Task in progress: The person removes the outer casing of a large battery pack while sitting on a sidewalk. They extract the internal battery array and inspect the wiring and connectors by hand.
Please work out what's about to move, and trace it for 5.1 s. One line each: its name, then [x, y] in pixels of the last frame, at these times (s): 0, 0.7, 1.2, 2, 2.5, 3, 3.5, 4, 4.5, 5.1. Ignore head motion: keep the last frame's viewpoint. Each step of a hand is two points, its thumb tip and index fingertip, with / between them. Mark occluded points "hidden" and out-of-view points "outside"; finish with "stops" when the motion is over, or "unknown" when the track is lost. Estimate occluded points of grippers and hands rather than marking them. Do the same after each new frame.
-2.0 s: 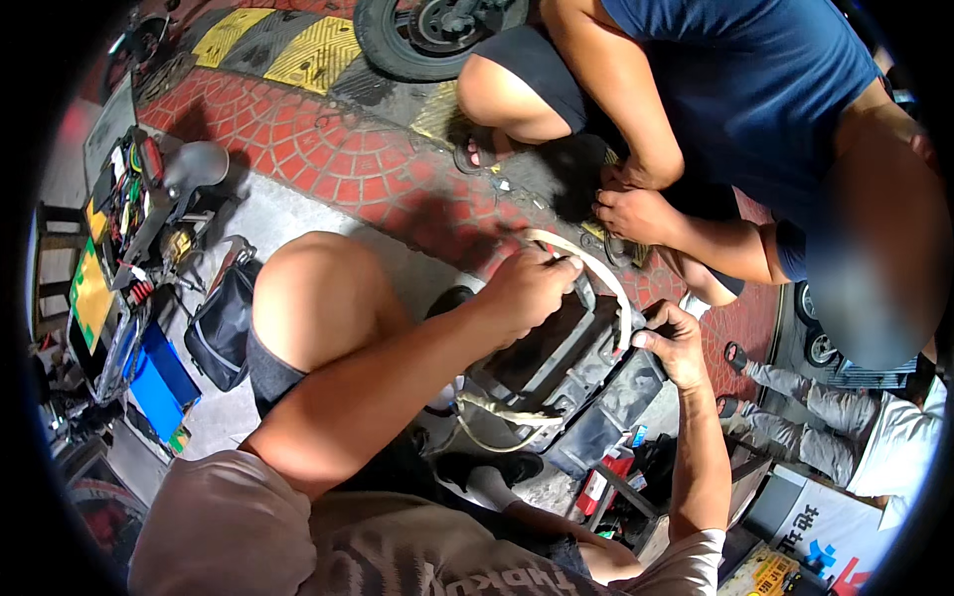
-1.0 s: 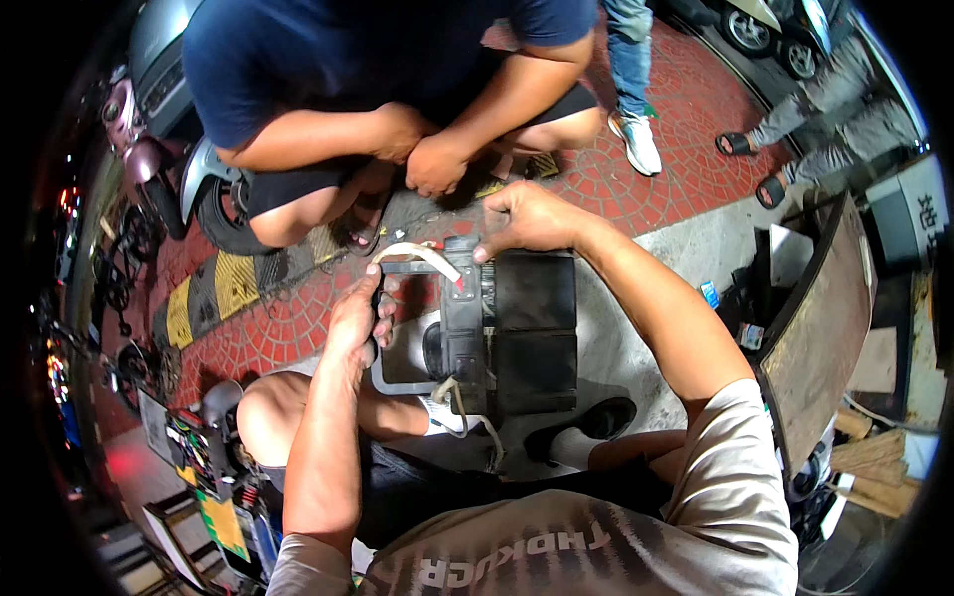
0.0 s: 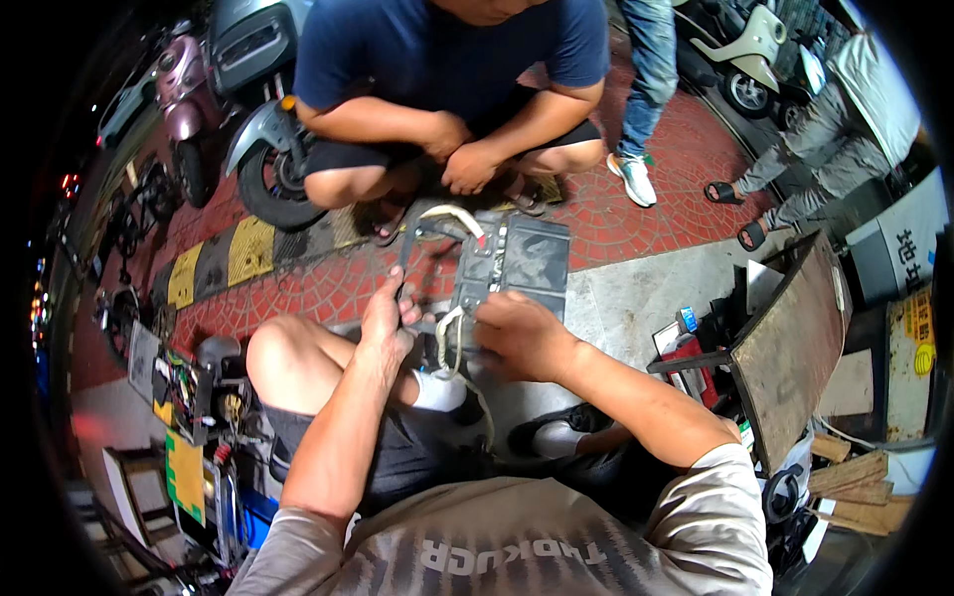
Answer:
left hand: [396, 266]/[404, 282] [398, 262]/[410, 269] [399, 254]/[413, 271] [399, 250]/[410, 267] [406, 249]/[418, 264] [405, 245]/[418, 264] [407, 243]/[421, 262] [411, 242]/[421, 259] [415, 245]/[431, 264] [429, 242]/[443, 263]
right hand: [485, 363]/[493, 345] [488, 352]/[497, 334] [486, 351]/[501, 331] [489, 344]/[503, 326] [493, 344]/[509, 327] [494, 345]/[511, 327] [498, 342]/[513, 326] [500, 343]/[515, 328] [509, 356]/[528, 334] [544, 315]/[536, 301]

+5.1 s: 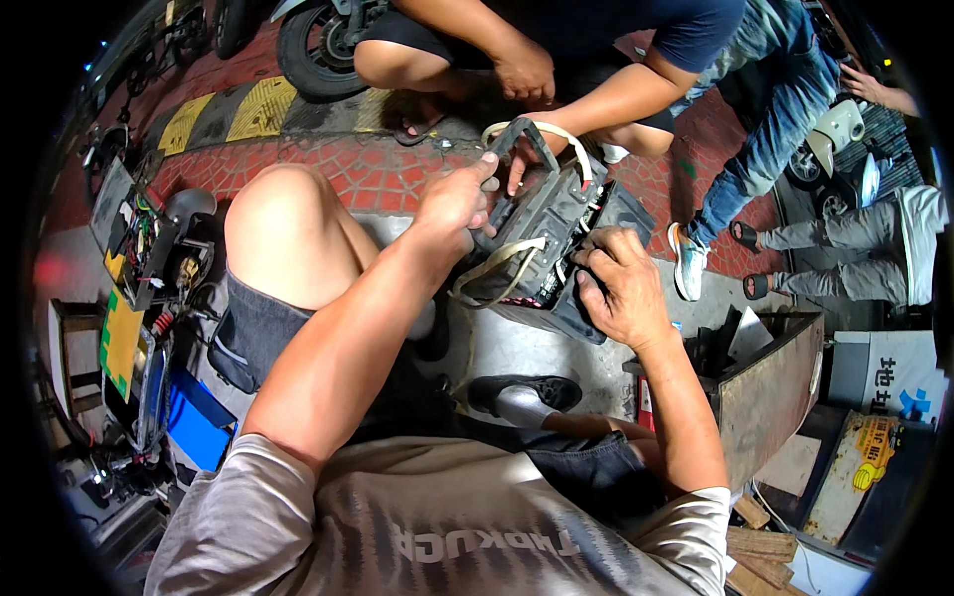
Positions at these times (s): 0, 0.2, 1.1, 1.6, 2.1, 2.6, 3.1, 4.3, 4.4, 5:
black battery casing with handles: [566, 241] [589, 255] [562, 291] [556, 286] [557, 289] [565, 304] [549, 307] [567, 302] stops
left hand: [493, 153]/[495, 182] [537, 167]/[535, 199] [630, 342]/[619, 354] [610, 350]/[599, 361] [562, 321]/[559, 306] [575, 242]/[545, 234] [530, 241]/[515, 267] [553, 226]/[546, 251] [553, 228]/[545, 254] [550, 244]/[528, 278]
right hand: [589, 278]/[587, 261] [617, 292]/[617, 279] [610, 376]/[594, 363] [623, 363]/[609, 371] [620, 347]/[601, 346] [628, 349]/[599, 348] [605, 343]/[581, 348] [632, 348]/[606, 358] [631, 350]/[605, 360] [625, 365]/[598, 375]

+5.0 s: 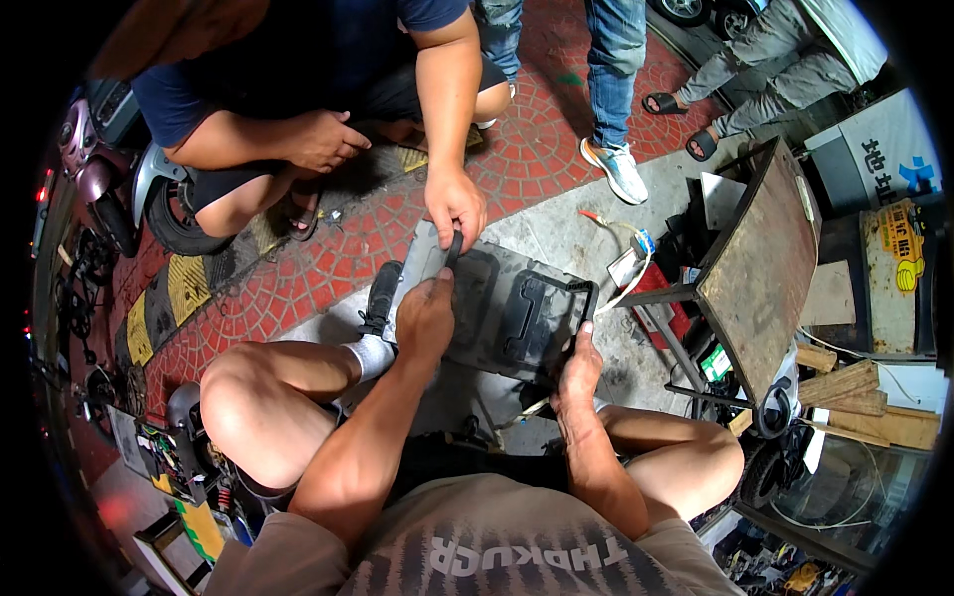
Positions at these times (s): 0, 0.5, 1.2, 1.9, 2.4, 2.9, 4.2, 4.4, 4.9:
black battery casing with handles: [499, 308] [504, 302] [500, 303] [491, 265] [586, 294] [577, 289] [556, 296] [574, 292] [613, 288]
left hand: [444, 269]/[448, 306] [446, 243]/[452, 270] [455, 252]/[459, 270] [560, 262]/[549, 257] [706, 353]/[684, 292] [694, 375]/[684, 318] [391, 217]/[383, 213] [423, 230]/[413, 224] [674, 336]/[657, 293]
right hand: [591, 322]/[570, 345] [598, 299]/[579, 325] [603, 295]/[583, 323] [624, 295]/[607, 320] [654, 358]/[674, 308] [665, 345]/[665, 322] [670, 358]/[691, 328] [663, 342]/[685, 316] [671, 341]/[695, 327]

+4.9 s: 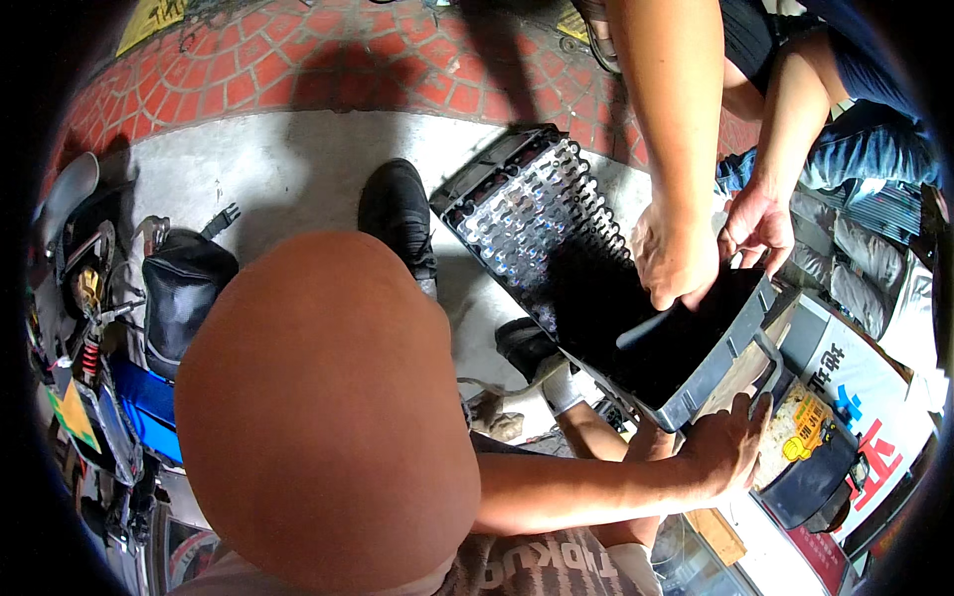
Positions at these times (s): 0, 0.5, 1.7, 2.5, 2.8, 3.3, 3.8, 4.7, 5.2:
black battery casing with handles: [701, 346] [695, 337] [683, 369] [690, 374] [691, 368] [691, 403] [697, 390] [686, 410] [689, 416]
black scalloped insulating sheet: [648, 328] [648, 328] [600, 248] [660, 241] stops
left hand: [746, 445]/[752, 404] [729, 438]/[734, 399] [605, 251]/[563, 257] [589, 393]/[568, 350] [595, 392]/[575, 352] [564, 389]/[560, 357] [561, 390]/[566, 350] [523, 365]/[515, 338] [558, 378]/[552, 333]
right hand: [705, 415]/[717, 412] [769, 404]/[754, 390] [725, 381]/[744, 350] [722, 376]/[745, 348] [730, 364]/[748, 337] [712, 419]/[722, 405] [727, 406]/[742, 390] [711, 418]/[727, 400] [707, 425]/[723, 411]

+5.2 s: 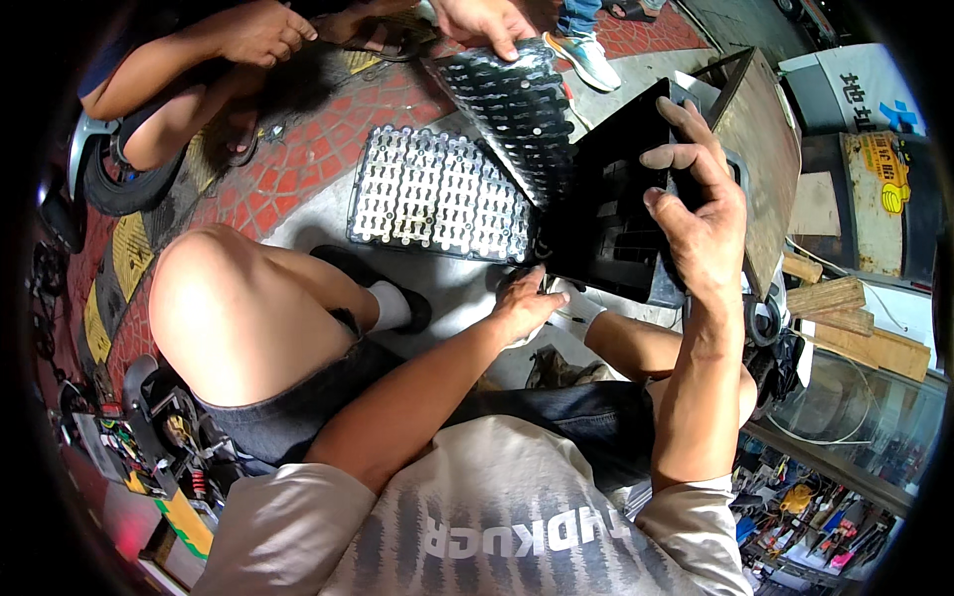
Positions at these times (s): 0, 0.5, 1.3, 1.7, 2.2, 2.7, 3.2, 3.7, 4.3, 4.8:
black battery casing with handles: [623, 206] [631, 199] [646, 202] [653, 210] [662, 211] [660, 214] [656, 217] [650, 213] stops
black scalloped insulating sheet: [514, 116] [514, 116] [514, 116] [514, 116] [492, 140] [486, 166] [459, 185] [467, 189] [463, 197] [448, 194]
left hand: [564, 298]/[539, 266] [556, 295]/[538, 273] [530, 295]/[529, 255] [514, 217]/[470, 167] [532, 156]/[515, 158] [461, 159]/[453, 175] [395, 188]/[376, 198] [349, 169]/[354, 176] [376, 184]/[360, 199] [351, 197]/[341, 215]
right hand: [663, 198]/[652, 164] [685, 195]/[678, 162] [688, 200]/[685, 167] [692, 198]/[696, 171] [700, 196]/[707, 177] [700, 197]/[707, 177] [705, 196]/[712, 178] [734, 212]/[748, 196] [537, 247]/[532, 250] [509, 263]/[507, 269]

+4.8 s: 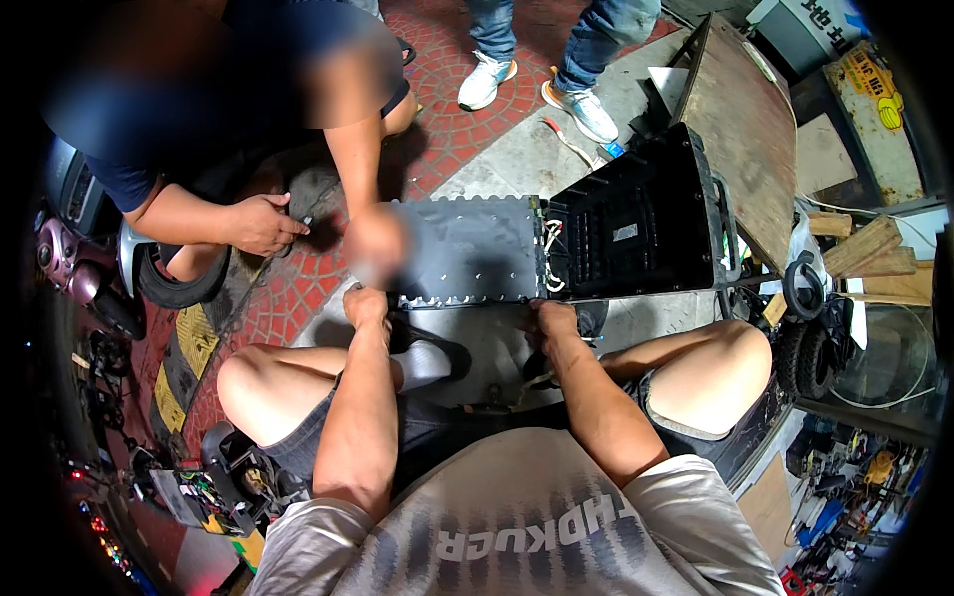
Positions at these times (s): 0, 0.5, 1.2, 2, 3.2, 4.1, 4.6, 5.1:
black scalloped insulating sheet: [465, 250] [465, 246] [470, 236] [475, 224] [460, 251] stops
left hand: [381, 270]/[377, 287] [388, 264]/[378, 280] [395, 237]/[396, 255] [372, 233]/[371, 252] [366, 281]/[362, 293] stops

